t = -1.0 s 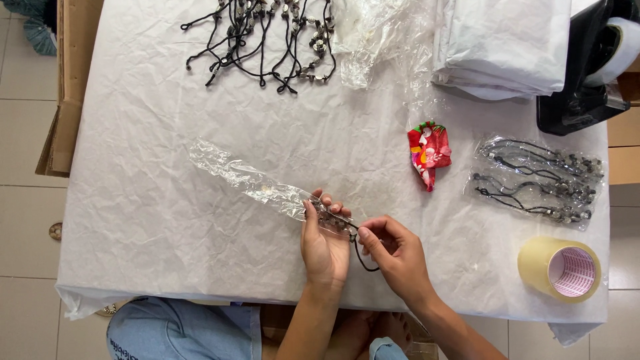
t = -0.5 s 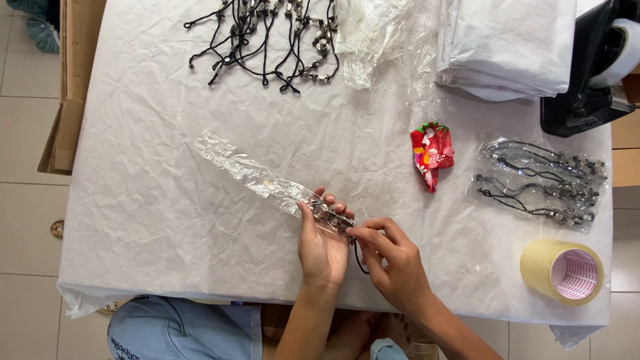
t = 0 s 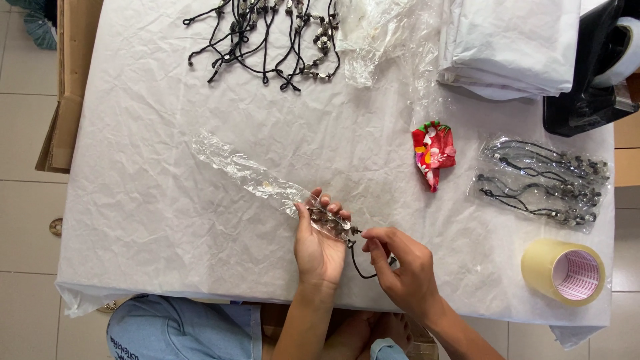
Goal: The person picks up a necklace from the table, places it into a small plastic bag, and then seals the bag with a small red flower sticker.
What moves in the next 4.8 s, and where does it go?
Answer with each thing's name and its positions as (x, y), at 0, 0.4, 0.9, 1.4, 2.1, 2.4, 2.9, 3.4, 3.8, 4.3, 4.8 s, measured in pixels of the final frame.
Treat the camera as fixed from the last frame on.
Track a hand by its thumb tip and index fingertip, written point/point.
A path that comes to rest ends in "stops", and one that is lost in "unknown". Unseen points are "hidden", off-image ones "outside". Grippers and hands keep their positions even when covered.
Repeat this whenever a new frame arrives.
long clear plastic bag: (268, 187) (271, 182) (278, 176) (293, 181) (305, 182) (301, 181) (311, 194) (322, 198) (337, 208) (359, 205) (388, 202)
black cord necklace with metallic beads: (346, 233) (339, 227) (334, 219) (331, 205) (332, 203) (331, 201) (350, 213) (377, 207) (398, 206) (415, 203) (428, 197)
left hand: (297, 202)/(317, 191) (300, 201)/(321, 189) (313, 202)/(331, 192) (334, 210)/(352, 199) (337, 207)/(356, 199) (334, 204)/(349, 195) (341, 205)/(352, 188) (335, 198)/(346, 173) (304, 197)/(312, 169) (298, 192)/(307, 168) (301, 190)/(309, 165)
right hand: (372, 241)/(363, 237) (366, 249)/(342, 234) (351, 261)/(335, 228) (350, 256)/(341, 215) (350, 247)/(342, 211) (352, 252)/(348, 214) (371, 232)/(365, 218) (393, 220)/(386, 208) (422, 210)/(420, 205) (457, 190)/(466, 188) (502, 187)/(506, 189)

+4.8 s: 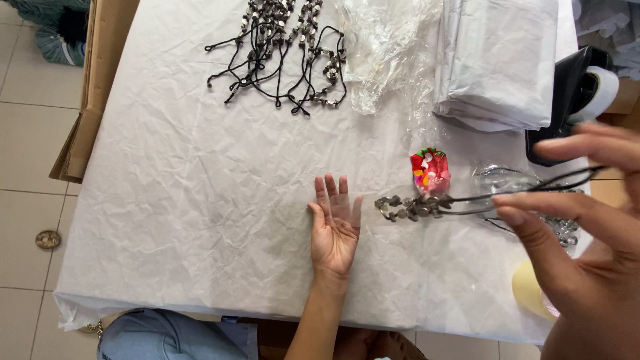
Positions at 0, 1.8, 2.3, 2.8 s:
long clear plastic bag: (404, 208) (430, 189) (433, 189) (440, 182)
black cord necklace with metallic beads: (440, 204) (398, 199) (387, 202) (386, 202)
left hand: (309, 203)/(317, 180) (326, 200)/(348, 189) (330, 201)/(344, 195) (348, 214)/(347, 187)
right hand: (504, 196)/(508, 197) (560, 163)/(536, 168) unknown

